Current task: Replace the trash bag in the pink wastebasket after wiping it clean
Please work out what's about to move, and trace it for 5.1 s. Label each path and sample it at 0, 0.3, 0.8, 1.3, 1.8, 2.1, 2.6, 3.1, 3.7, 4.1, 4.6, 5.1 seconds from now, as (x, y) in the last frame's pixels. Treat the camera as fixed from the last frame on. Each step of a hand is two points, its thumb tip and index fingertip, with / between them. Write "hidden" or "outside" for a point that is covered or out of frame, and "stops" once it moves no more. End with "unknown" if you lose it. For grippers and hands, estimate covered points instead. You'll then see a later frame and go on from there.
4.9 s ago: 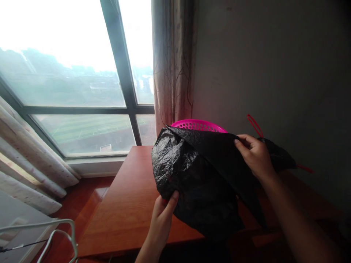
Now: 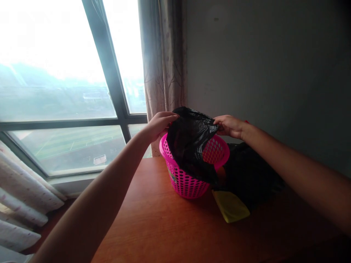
black trash bag liner: (191, 142) (191, 141) (191, 138) (191, 137) (195, 137) (192, 138) (192, 137) (192, 137) (192, 135) (193, 136) (194, 148) (195, 147)
left hand: (180, 118)/(181, 120) (176, 121)/(178, 120) (163, 124)/(164, 122) (160, 125)/(160, 121) (181, 151)/(184, 141) (175, 157)/(181, 152) (174, 155)/(179, 153) (174, 153)/(175, 152) (162, 152)/(165, 150) (166, 157)/(170, 152) (164, 173)/(169, 173) (161, 163)/(171, 160)
right hand: (213, 126)/(213, 123) (217, 127)/(216, 125) (228, 131)/(228, 129) (231, 134)/(229, 131) (226, 142)/(216, 132) (226, 143)/(219, 138) (227, 144)/(221, 141) (229, 144)/(222, 141) (234, 148)/(226, 146) (238, 153)/(229, 151) (242, 170)/(234, 170) (241, 158)/(231, 156)

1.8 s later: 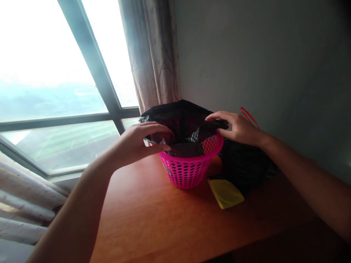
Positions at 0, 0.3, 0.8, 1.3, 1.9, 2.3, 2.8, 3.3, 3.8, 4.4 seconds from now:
black trash bag liner: (184, 128) (181, 129) (182, 128) (182, 128) (182, 126) (182, 126) (184, 140) (185, 138) (185, 143) (186, 149)
left hand: (168, 144)/(172, 133) (163, 150)/(170, 144) (163, 148)/(168, 145) (163, 146)/(164, 145) (151, 146)/(155, 144) (154, 151)/(159, 145) (154, 167)/(158, 167) (149, 157)/(159, 153) (148, 147)/(160, 142) (149, 151)/(157, 149)
right hand: (218, 131)/(207, 121) (217, 132)/(210, 128) (219, 133)/(213, 130) (221, 133)/(213, 131) (227, 137)/(218, 136) (230, 142)/(221, 141) (235, 159)/(226, 160) (234, 146)/(223, 146) (228, 141)/(216, 136) (226, 142)/(216, 141)

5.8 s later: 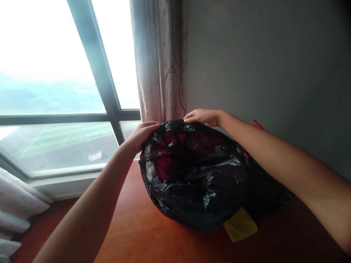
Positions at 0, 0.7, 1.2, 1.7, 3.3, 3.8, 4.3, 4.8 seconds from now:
black trash bag liner: (194, 174) (198, 184) (194, 178) (193, 174) (192, 176) (194, 174) (190, 171) (205, 146)
pink perforated wastebasket: (191, 183) (195, 190) (193, 188) (193, 204) (191, 193) (189, 186) (190, 184) (203, 182)
right hand: (183, 124)/(184, 125) (191, 136)/(190, 137) (223, 134)/(220, 138) (233, 147)/(229, 144) unknown

